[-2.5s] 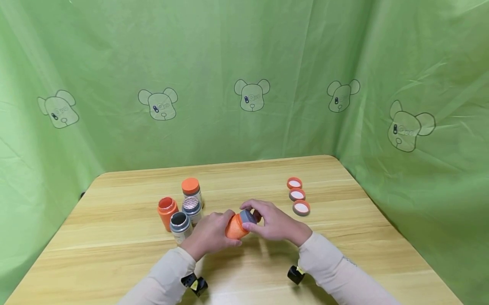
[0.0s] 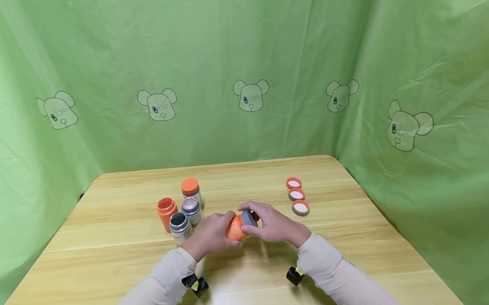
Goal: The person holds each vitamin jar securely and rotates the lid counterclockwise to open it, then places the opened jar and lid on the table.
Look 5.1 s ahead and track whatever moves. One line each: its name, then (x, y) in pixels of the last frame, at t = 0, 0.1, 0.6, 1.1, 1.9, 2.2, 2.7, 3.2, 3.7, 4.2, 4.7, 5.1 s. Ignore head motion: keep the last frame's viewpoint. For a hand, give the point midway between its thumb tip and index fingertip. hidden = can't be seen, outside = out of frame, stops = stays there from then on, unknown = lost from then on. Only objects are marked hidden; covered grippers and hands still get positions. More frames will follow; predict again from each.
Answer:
orange vitamin jar: (235, 228) (235, 228) (236, 228) (236, 228) (236, 228) (235, 228) (236, 228) (236, 228) (236, 227) (235, 226) (227, 225) (222, 226)
gray lid with orange and white inside: (249, 219) (249, 219) (249, 216) (249, 217) (249, 216) (248, 218) (249, 217) (248, 217) (249, 218) (253, 214) (270, 218) (286, 223)
left hand: (251, 231) (251, 231) (251, 231) (250, 231) (251, 231) (250, 231) (251, 231) (250, 232) (250, 231) (249, 229) (242, 228) (238, 226)
right hand: (252, 218) (252, 218) (253, 216) (253, 217) (255, 214) (253, 218) (254, 214) (255, 217) (256, 218) (260, 214) (278, 218) (300, 227)

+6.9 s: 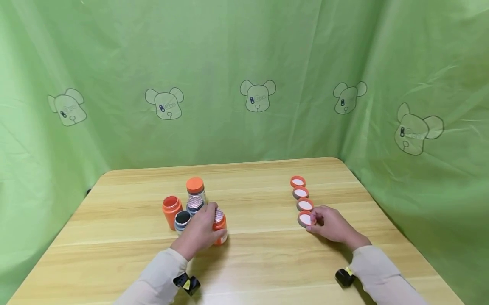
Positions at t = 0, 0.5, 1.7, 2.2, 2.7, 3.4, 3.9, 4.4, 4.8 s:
gray vitamin jar with white label: (198, 195) (198, 195) (198, 195) (197, 193) (193, 189) (202, 179) (206, 193) (226, 202) (238, 209)
orange lid: (195, 184) (195, 184) (195, 184) (192, 185) (187, 178) (191, 157) (204, 170) (234, 188) (251, 198)
left hand: (234, 218) (236, 208) unknown
right hand: (320, 224) (321, 221) (313, 223) (314, 224) (317, 223) (314, 221) (314, 221) (305, 219) (293, 215)

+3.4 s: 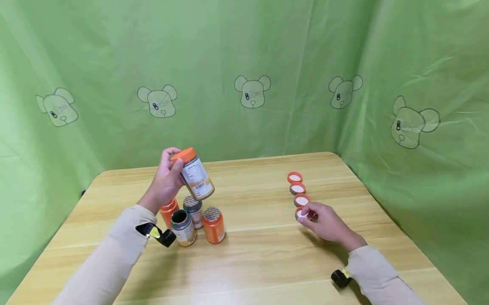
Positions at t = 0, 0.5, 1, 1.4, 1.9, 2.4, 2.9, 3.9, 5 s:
orange vitamin jar: (214, 226) (214, 226) (214, 226) (214, 226) (214, 226) (214, 226) (214, 226) (203, 216) (201, 212)
gray vitamin jar with white label: (196, 178) (201, 192) (221, 201) (234, 208) (250, 217) (253, 221) (251, 221) (243, 223) (240, 219)
orange lid: (184, 156) (199, 168) (229, 186) (246, 196) (263, 210) (264, 213) (263, 212) (254, 216) (250, 213)
gray jar with foil seal: (193, 208) (193, 208) (193, 208) (193, 208) (193, 208) (193, 208) (193, 208) (189, 205) (186, 201)
left hand: (196, 154) (212, 172) (243, 194) (256, 203) (270, 217) (271, 223) (271, 223) (263, 225) (259, 221)
right hand: (311, 217) (311, 217) (302, 216) (290, 212) (278, 200) (271, 211) (270, 211) (264, 213) (260, 210)

